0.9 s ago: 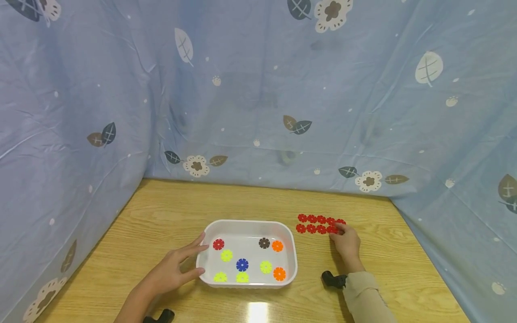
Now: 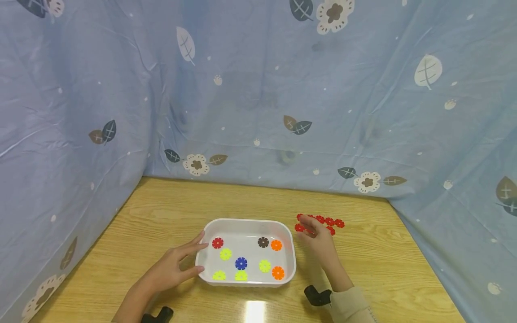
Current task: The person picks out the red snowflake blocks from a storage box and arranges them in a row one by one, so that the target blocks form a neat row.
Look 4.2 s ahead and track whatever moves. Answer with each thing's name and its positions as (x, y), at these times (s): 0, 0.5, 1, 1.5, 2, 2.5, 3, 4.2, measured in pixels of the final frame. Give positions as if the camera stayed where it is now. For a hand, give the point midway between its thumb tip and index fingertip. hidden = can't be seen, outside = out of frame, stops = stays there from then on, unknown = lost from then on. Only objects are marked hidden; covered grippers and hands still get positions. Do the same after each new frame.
red snowflake block: (217, 242) (217, 242) (217, 242) (217, 242) (217, 242) (217, 243) (218, 243) (276, 224)
right hand: (300, 227) (251, 234) (222, 231) (218, 240) (217, 245) (218, 247) (218, 245) (275, 226)

